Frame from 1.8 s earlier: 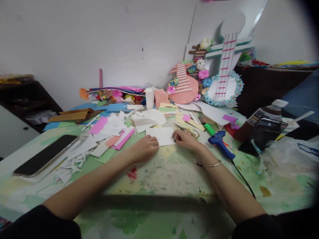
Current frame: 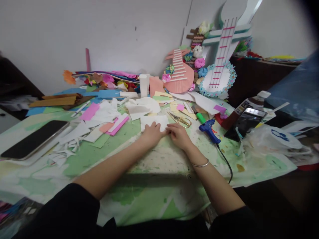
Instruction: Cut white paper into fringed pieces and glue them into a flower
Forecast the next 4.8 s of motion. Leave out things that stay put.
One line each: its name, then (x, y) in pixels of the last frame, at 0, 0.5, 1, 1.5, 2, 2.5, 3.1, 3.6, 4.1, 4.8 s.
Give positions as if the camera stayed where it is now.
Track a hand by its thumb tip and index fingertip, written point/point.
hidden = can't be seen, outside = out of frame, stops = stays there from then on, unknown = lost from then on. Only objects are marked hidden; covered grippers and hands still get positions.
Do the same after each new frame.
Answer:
left hand: (161, 134)/(167, 131) (154, 140)/(158, 134) (159, 143)/(156, 135) (155, 145)/(148, 137) (153, 146)/(142, 137) (157, 141)/(158, 133) (153, 145)/(150, 135) (151, 145)/(144, 136) (145, 139)/(141, 137) (147, 127)/(140, 113)
right hand: (173, 133)/(165, 130) (169, 137)/(162, 128) (162, 140)/(160, 132) (166, 140)/(166, 132) (168, 140)/(171, 131) (160, 141)/(157, 133) (166, 140)/(168, 132) (170, 139)/(174, 132) (181, 123)/(181, 116) unknown

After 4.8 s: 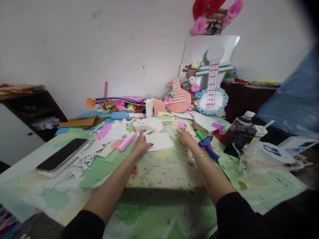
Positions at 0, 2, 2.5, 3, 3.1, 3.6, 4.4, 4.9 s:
white paper sheet: (159, 141) (148, 151) (147, 157) (151, 160) (152, 160) (153, 161) (153, 162) (150, 155)
gold-handled scissors: hidden hidden (163, 191) (169, 193) (170, 193) (174, 193) (171, 195) (170, 194)
left hand: (151, 144)/(145, 131) (157, 153)/(151, 141) (159, 158)/(153, 145) (163, 162)/(156, 149) (163, 162)/(156, 149) (163, 164)/(153, 150) (162, 165)/(149, 151) (161, 166)/(144, 150)

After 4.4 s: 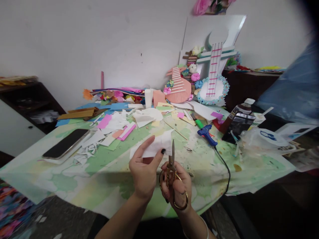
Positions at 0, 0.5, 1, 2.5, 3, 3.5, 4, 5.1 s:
white paper sheet: (154, 145) (151, 139) (154, 146) (156, 148) (154, 148) (154, 141) (149, 163) (152, 157)
gold-handled scissors: (172, 169) (171, 169) (175, 167) (176, 168) (176, 168) (172, 176) (174, 182) (177, 175)
left hand: (162, 149)/(149, 137) (161, 149)/(145, 136) (164, 153)/(149, 138) (166, 155)/(149, 140) (165, 157)/(152, 141) (151, 163)/(152, 165) (142, 154)/(148, 142) (145, 153)/(146, 149)
right hand: (180, 185)/(163, 169) (179, 181)/(162, 168) (187, 173)/(163, 160) (182, 178)/(166, 170) (191, 178)/(165, 168) (171, 194)/(163, 169) (178, 202)/(165, 180) (178, 183)/(164, 175)

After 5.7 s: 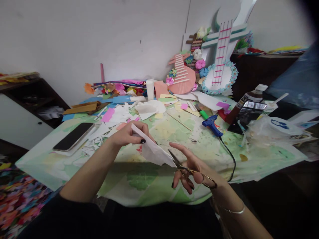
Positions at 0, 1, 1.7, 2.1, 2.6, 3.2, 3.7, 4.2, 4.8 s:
white paper sheet: (155, 150) (157, 157) (160, 158) (160, 157) (159, 157) (159, 154) (159, 152) (157, 151) (156, 151)
gold-handled scissors: (183, 169) (182, 166) (182, 166) (182, 167) (180, 166) (180, 166) (184, 164) (188, 163) (193, 160)
left hand: (145, 142)/(144, 140) (145, 154)/(152, 145) (150, 149)/(153, 147) (151, 149)/(153, 147) (151, 148)/(153, 146) (153, 147)/(154, 145) (151, 145)/(153, 142) (151, 146)/(155, 145) (148, 147)/(152, 145)
right hand: (200, 180)/(171, 145) (191, 172)/(165, 153) (191, 172)/(167, 155) (191, 172)/(168, 155) (188, 175)/(167, 154) (187, 170)/(166, 151) (190, 175)/(174, 157) (193, 175)/(182, 168) (201, 170)/(194, 161)

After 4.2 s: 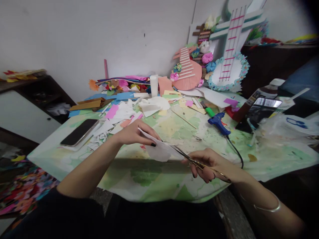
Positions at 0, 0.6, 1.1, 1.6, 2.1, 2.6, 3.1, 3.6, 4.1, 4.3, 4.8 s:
white paper sheet: (161, 149) (160, 149) (157, 149) (160, 150) (158, 150) (160, 152) (162, 153) (163, 155) (160, 156) (158, 157) (157, 159)
gold-handled scissors: (193, 162) (199, 159) (203, 165) (191, 159) (183, 154) (183, 156) (182, 156) (184, 157) (181, 158) stops
left hand: (155, 144)/(159, 143) (152, 145)/(156, 143) (152, 146)/(156, 144) (154, 146)/(159, 144) (155, 146)/(160, 144) (155, 147)/(160, 145) (159, 148)/(163, 145) (159, 149)/(162, 148) (159, 149)/(160, 148) (159, 149)/(161, 149) (160, 152)/(163, 151)
right hand: (199, 176)/(187, 167) (208, 171)/(200, 160) (213, 177)/(203, 166) (200, 167)/(191, 158) (189, 162)/(182, 155) (192, 164)/(182, 156) (192, 164)/(178, 154) (195, 166)/(179, 155) (194, 166)/(181, 158) (189, 166)/(181, 159) (189, 169)/(177, 159)

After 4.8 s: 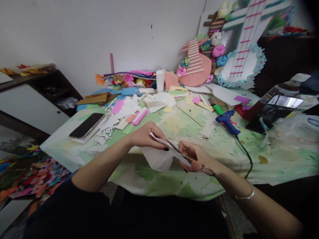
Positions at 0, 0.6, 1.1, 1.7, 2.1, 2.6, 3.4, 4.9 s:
white paper sheet: (162, 156) (165, 155) (165, 156) (166, 159) (169, 154) (166, 157) (165, 159) (164, 165)
left hand: (166, 148)/(169, 148) (163, 146)/(165, 144) (168, 148)/(171, 148) (170, 152)/(172, 151) (169, 152)/(175, 144) (169, 149)/(172, 146) (170, 150)/(173, 147) (171, 154)/(174, 152)
right hand: (197, 168)/(183, 157) (200, 166)/(185, 156) (196, 164)/(182, 154) (198, 167)/(184, 155) (198, 164)/(184, 156) (196, 161)/(181, 154) (196, 161)/(180, 154) (189, 164)/(181, 155)

